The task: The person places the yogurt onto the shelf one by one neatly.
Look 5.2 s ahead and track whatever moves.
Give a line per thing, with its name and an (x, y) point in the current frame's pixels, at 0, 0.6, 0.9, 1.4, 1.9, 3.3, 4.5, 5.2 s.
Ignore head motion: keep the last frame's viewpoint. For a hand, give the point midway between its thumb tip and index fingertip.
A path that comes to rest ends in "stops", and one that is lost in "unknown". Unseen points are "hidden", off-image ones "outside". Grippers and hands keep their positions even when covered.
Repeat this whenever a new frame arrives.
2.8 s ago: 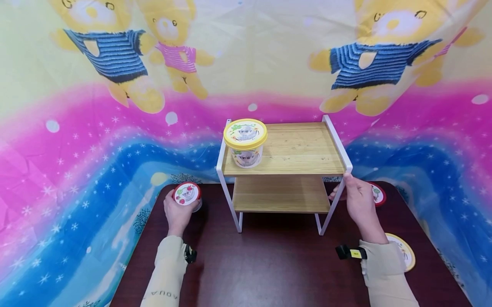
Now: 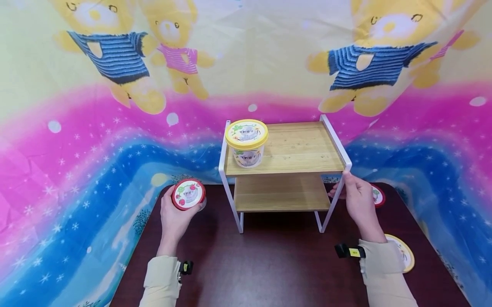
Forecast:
yogurt cup with red lid: (189, 196) (192, 197) (193, 199) (195, 201) (197, 202) (219, 212) (246, 213) (262, 207)

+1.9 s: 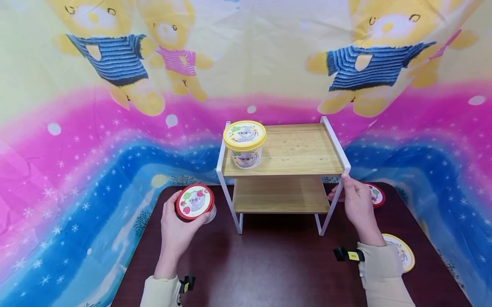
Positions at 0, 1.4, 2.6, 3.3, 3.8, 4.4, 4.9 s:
yogurt cup with red lid: (196, 204) (217, 213) (245, 215) (260, 209) (261, 199) (259, 193) (259, 191)
left hand: (195, 203) (220, 211) (249, 214) (264, 207) (265, 199) (261, 193) (260, 189)

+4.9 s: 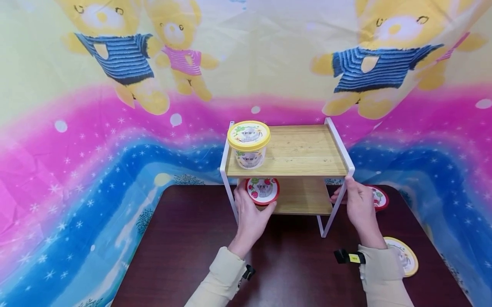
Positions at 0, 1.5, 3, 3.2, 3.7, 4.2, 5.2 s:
left hand: (263, 189) (259, 183) (264, 187) (266, 190) (263, 195) (254, 197) (228, 184)

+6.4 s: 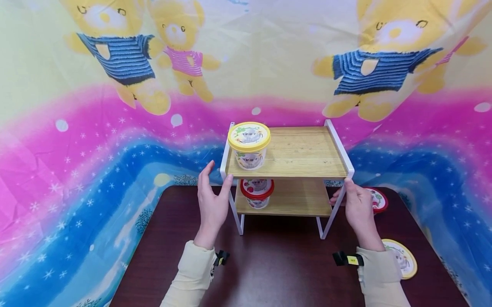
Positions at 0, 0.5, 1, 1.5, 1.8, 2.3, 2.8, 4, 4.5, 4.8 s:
left hand: (224, 168) (229, 168) (233, 171) stops
right hand: (344, 187) (344, 187) (344, 187) (344, 187) (344, 187) (350, 185) (361, 191) (384, 203) (396, 211) (400, 215)

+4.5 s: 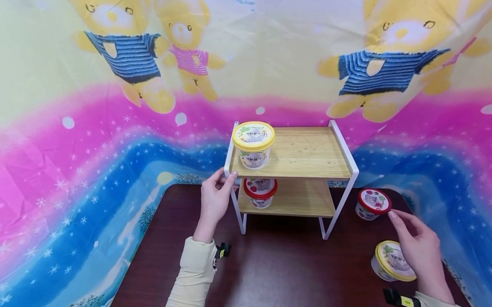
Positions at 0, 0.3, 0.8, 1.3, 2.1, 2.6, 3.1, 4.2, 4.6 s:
yogurt cup with yellow lid: (393, 262) (393, 262) (393, 262) (393, 262) (394, 260) (393, 259) (393, 257) (398, 246) (395, 238)
right hand: (400, 213) (404, 217) (403, 226) (401, 238) (400, 256) (401, 261) (402, 262) (408, 248) (407, 239)

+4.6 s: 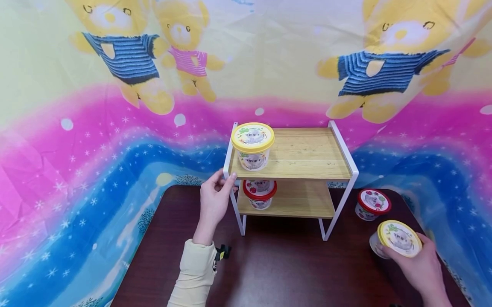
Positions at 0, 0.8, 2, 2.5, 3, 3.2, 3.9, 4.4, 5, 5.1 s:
yogurt cup with yellow lid: (396, 241) (396, 235) (399, 226) (394, 223) (389, 221) (387, 220) (379, 219) (373, 218) (366, 215) (365, 213)
right hand: (407, 240) (408, 233) (408, 222) (403, 218) (397, 216) (394, 214) (385, 213) (378, 212) (371, 210) (370, 209)

